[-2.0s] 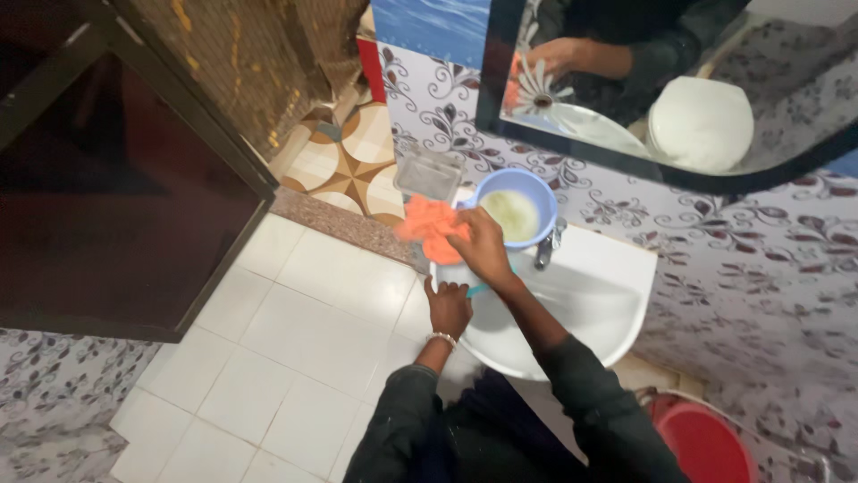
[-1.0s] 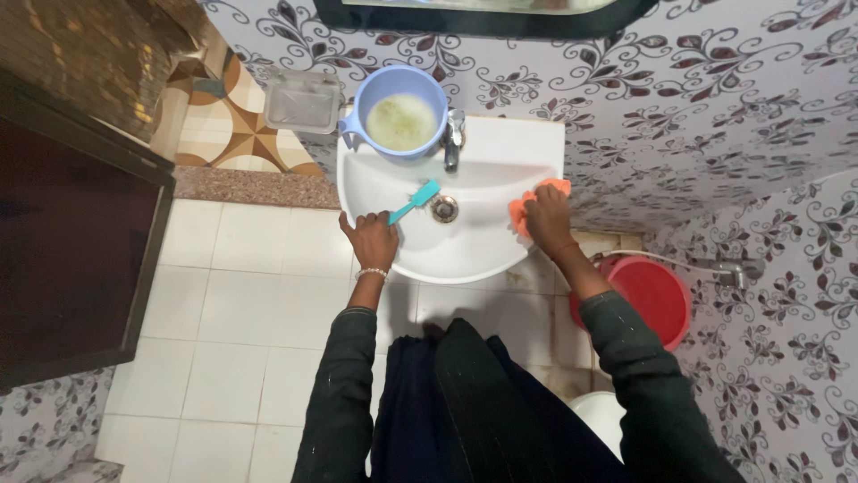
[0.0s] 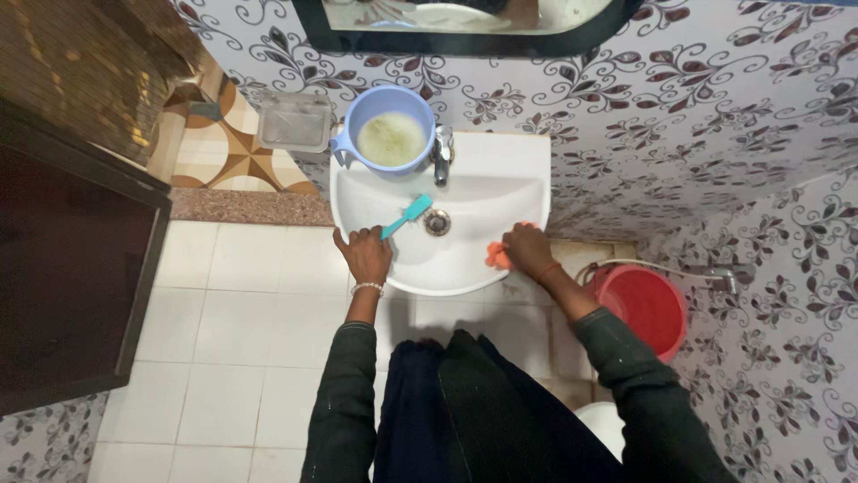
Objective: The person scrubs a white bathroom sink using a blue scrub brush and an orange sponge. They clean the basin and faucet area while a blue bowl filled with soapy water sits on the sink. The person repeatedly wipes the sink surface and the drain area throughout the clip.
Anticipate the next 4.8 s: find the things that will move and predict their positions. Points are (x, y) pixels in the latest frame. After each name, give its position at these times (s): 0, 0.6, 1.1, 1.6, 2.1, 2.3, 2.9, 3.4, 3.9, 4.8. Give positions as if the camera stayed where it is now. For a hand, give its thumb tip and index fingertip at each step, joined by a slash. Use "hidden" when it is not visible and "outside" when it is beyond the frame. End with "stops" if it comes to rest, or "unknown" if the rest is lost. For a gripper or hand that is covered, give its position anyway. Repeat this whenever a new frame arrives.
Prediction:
orange cleaning cloth: (509, 248) (479, 258) (491, 258) (518, 215) (431, 276) (426, 279) (494, 264) (427, 281) (492, 262) (457, 254)
right hand: (506, 249)/(508, 246) (459, 272)/(464, 261) (484, 271)/(488, 261) (501, 218)/(502, 209) (420, 278)/(428, 262) (427, 287)/(430, 274) (487, 271)/(491, 262) (420, 292)/(427, 278) (492, 265)/(497, 260) (442, 267)/(442, 257)

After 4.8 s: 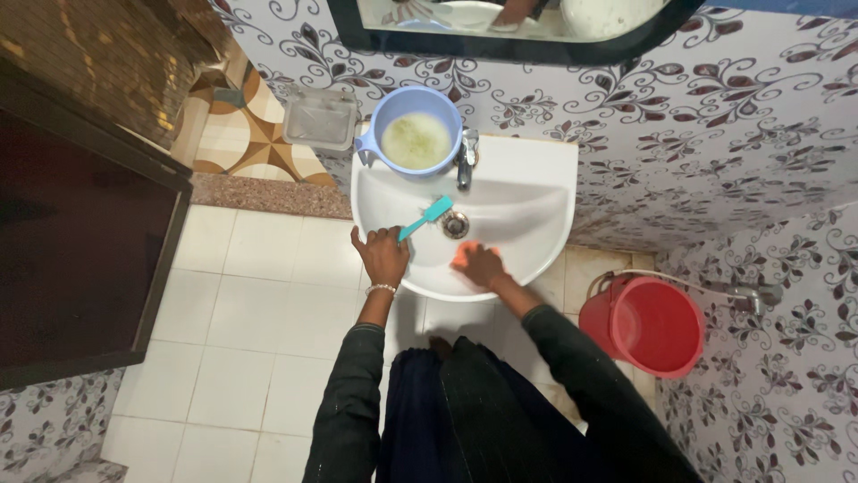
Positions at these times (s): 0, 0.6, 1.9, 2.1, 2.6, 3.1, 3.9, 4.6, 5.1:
orange cleaning cloth: (472, 256) (508, 235) (499, 230) (498, 224) (433, 252) (480, 248) (432, 264) (435, 257) (432, 273)
turquoise scrub brush: (421, 223) (419, 221) (419, 223) (419, 223) (417, 223) (420, 223) (312, 204) (322, 202) (322, 200)
left hand: (400, 241)/(399, 230) (400, 239)/(399, 229) (400, 242)/(397, 232) (399, 241)/(397, 232) (398, 241)/(396, 230) (399, 245)/(397, 231) (360, 240)/(347, 221) (365, 236)/(348, 213) (364, 236)/(348, 212)
right hand: (456, 268)/(457, 259) (489, 241)/(493, 228) (490, 238)/(497, 226) (492, 228)/(493, 219) (429, 267)/(426, 250) (473, 259)/(478, 249) (421, 272)/(421, 256) (416, 257)/(420, 242) (443, 289)/(429, 271)

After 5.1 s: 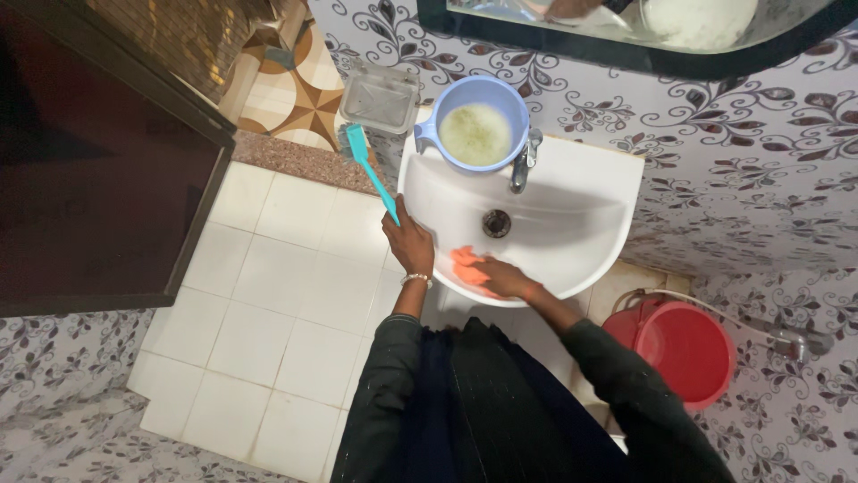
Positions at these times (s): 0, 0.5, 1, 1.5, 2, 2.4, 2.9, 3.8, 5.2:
orange cleaning cloth: (471, 267) (488, 268) (469, 273) (554, 231) (513, 215) (481, 221) (445, 244) (491, 241) (449, 251)
right hand: (480, 284)/(468, 264) (473, 270)/(473, 252) (475, 287)/(471, 269) (555, 230)/(559, 216) (513, 214)/(515, 201) (486, 232)/(473, 205) (453, 259)/(434, 234) (497, 236)/(489, 223) (438, 247)/(439, 234)

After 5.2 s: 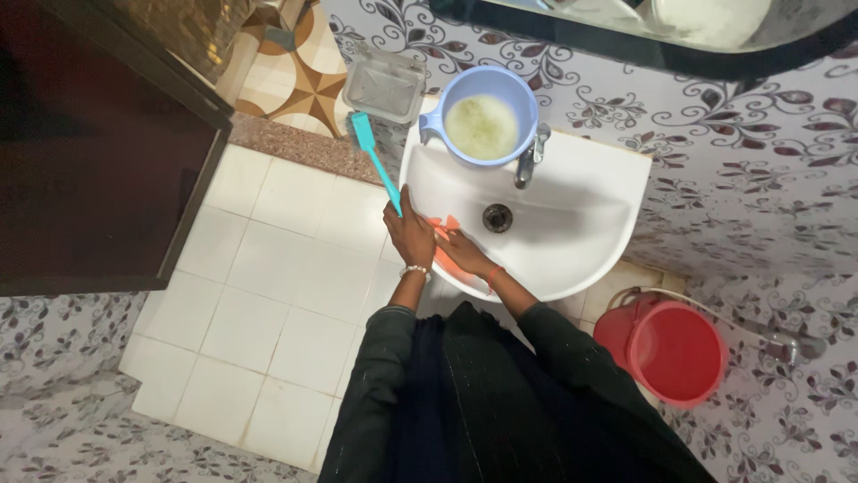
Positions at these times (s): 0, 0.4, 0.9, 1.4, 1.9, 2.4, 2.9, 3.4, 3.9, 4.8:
orange cleaning cloth: (446, 244) (477, 270) (494, 266) (470, 244) (447, 249) (512, 267) (473, 273) (471, 270) (455, 263) (448, 226)
right hand: (435, 240)/(436, 227) (477, 280)/(473, 263) (506, 265)/(498, 256) (474, 247)/(465, 232) (438, 263)/(435, 243) (515, 281)/(505, 270) (472, 275)/(465, 271) (476, 281)/(467, 264) (461, 273)/(451, 253) (446, 235)/(441, 215)

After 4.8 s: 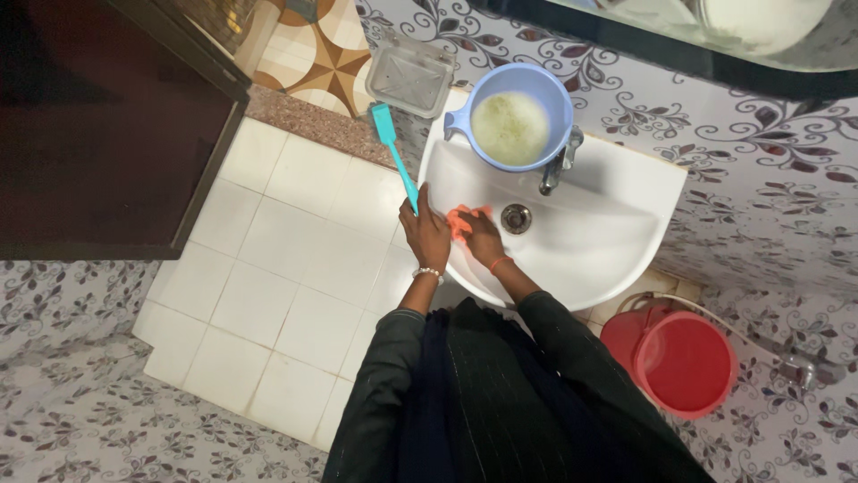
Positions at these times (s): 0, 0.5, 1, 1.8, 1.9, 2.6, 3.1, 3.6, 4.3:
orange cleaning cloth: (465, 223) (485, 203) (478, 213) (463, 252) (462, 249) (437, 187) (431, 169) (454, 219) (464, 238)
right hand: (462, 232)/(459, 211) (484, 213)/(479, 192) (475, 224)/(469, 202) (464, 264)/(455, 242) (462, 260)/(453, 239) (438, 202)/(426, 177) (438, 181)/(431, 153) (453, 239)/(446, 226) (473, 258)/(461, 236)

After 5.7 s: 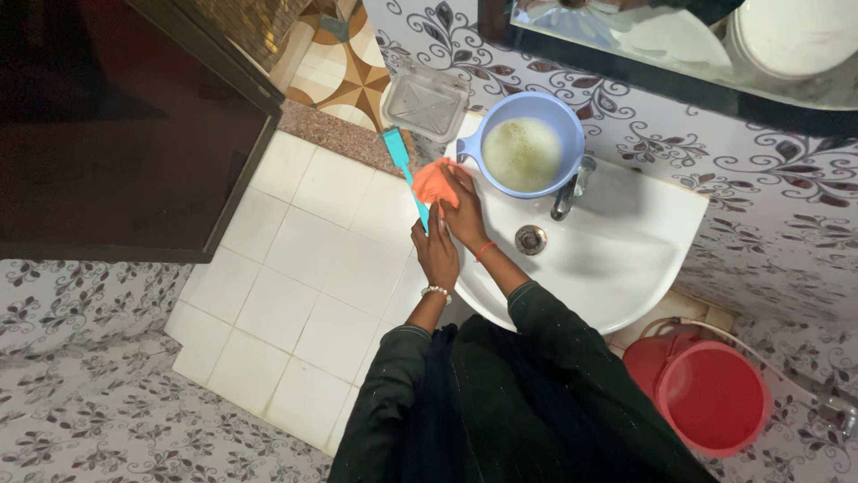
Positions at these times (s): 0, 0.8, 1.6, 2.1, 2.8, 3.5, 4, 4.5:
orange cleaning cloth: (434, 184) (475, 250) (498, 260) (494, 246) (475, 236) (461, 199) (464, 190) (503, 238)
right hand: (441, 202)/(443, 166) (475, 271)/(470, 249) (503, 281)/(523, 245) (507, 266)/(509, 231) (467, 260)/(469, 242) (459, 213)/(467, 196) (461, 206)/(463, 189) (502, 246)/(496, 238)

